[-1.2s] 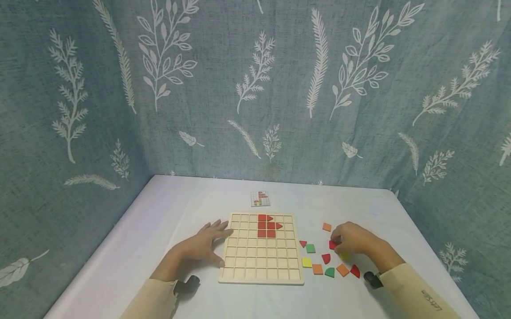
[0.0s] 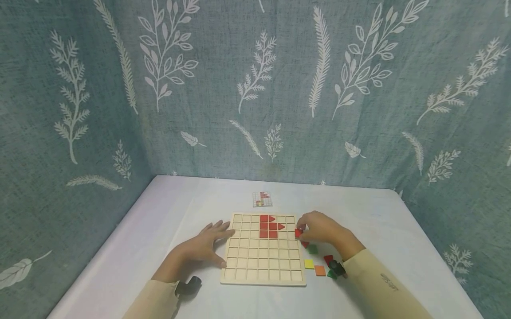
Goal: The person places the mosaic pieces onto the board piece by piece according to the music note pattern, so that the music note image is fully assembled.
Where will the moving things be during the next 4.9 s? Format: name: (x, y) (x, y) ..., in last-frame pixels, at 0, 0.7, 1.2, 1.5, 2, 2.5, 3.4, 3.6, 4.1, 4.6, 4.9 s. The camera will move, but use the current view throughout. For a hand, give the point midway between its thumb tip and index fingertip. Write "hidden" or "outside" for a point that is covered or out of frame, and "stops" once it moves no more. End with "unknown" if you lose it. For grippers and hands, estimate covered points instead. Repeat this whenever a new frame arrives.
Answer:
red square tile: (299, 233) (284, 233) stops
red triangle tile: (305, 244) (305, 244) (305, 244) (305, 244) (305, 244) (305, 244) (305, 243) (305, 241) (296, 233) (291, 234) (290, 235)
right hand: (291, 234) (277, 234) (275, 235) (275, 235) (274, 236) (285, 235) (297, 245) (297, 242) (286, 236) (281, 235) (281, 236)

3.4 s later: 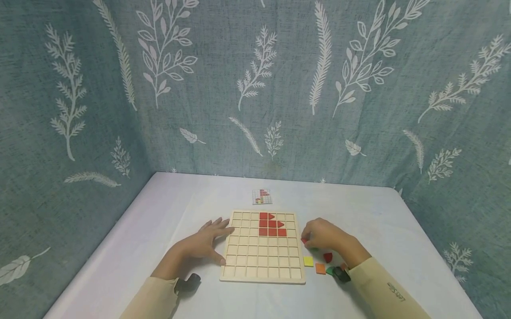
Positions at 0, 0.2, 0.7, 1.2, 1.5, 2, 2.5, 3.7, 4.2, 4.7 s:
red triangle tile: (304, 241) (304, 239) (295, 231) (290, 232) stops
right hand: (297, 244) (296, 240) (286, 234) (281, 233) (281, 234) (280, 234) (292, 230) (323, 229) (319, 229) (316, 228)

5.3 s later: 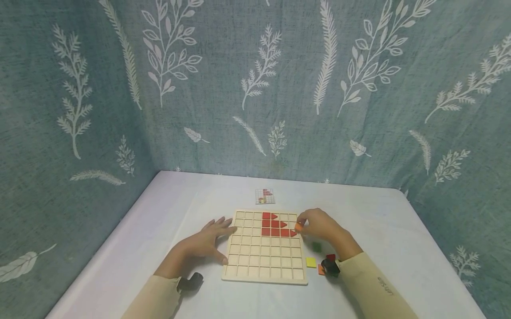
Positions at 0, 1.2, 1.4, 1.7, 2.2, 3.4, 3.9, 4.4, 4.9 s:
orange square tile: (299, 228) (270, 238) (268, 238) stops
right hand: (292, 227) (262, 236) (261, 237) (260, 238) (264, 241) (259, 240) (266, 239) (295, 241) (312, 246)

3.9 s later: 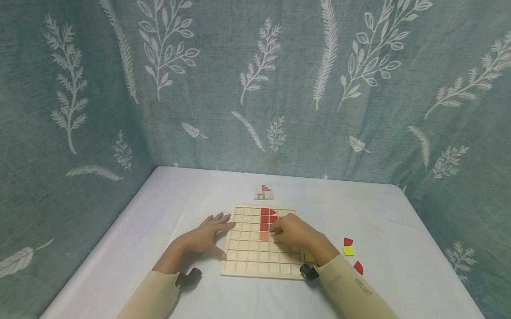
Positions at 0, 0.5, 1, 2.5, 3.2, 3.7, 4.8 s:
green square tile: hidden hidden (315, 242) (270, 241) (265, 246) stops
right hand: (265, 235) (294, 237) (310, 242) (266, 240) (261, 246) (260, 246) (275, 243)

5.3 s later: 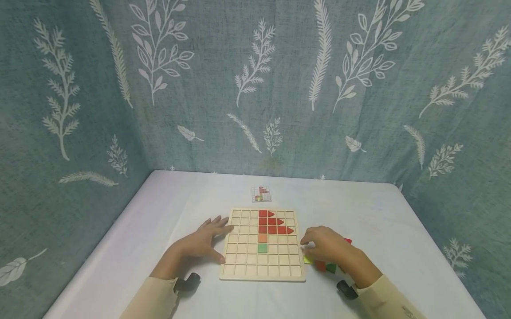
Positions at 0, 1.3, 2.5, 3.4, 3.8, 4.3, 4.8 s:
orange square tile: (320, 266) (322, 269) (262, 259) stops
right hand: (295, 248) (315, 269) (259, 260) (260, 255) (267, 254) (261, 259) (255, 259)

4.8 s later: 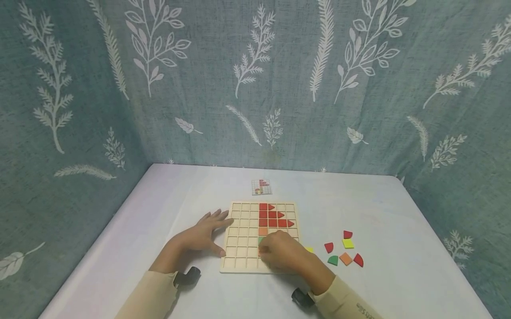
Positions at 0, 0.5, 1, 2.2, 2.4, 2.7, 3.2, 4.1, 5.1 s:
red quarter-circle tile: (329, 247) (329, 247) (329, 247) (329, 247) (329, 248) (326, 246) (322, 245) (286, 249) (260, 263)
right hand: (255, 253) (258, 251) (274, 245) (324, 246) (319, 250) (315, 246) (312, 245) (278, 249) (255, 266)

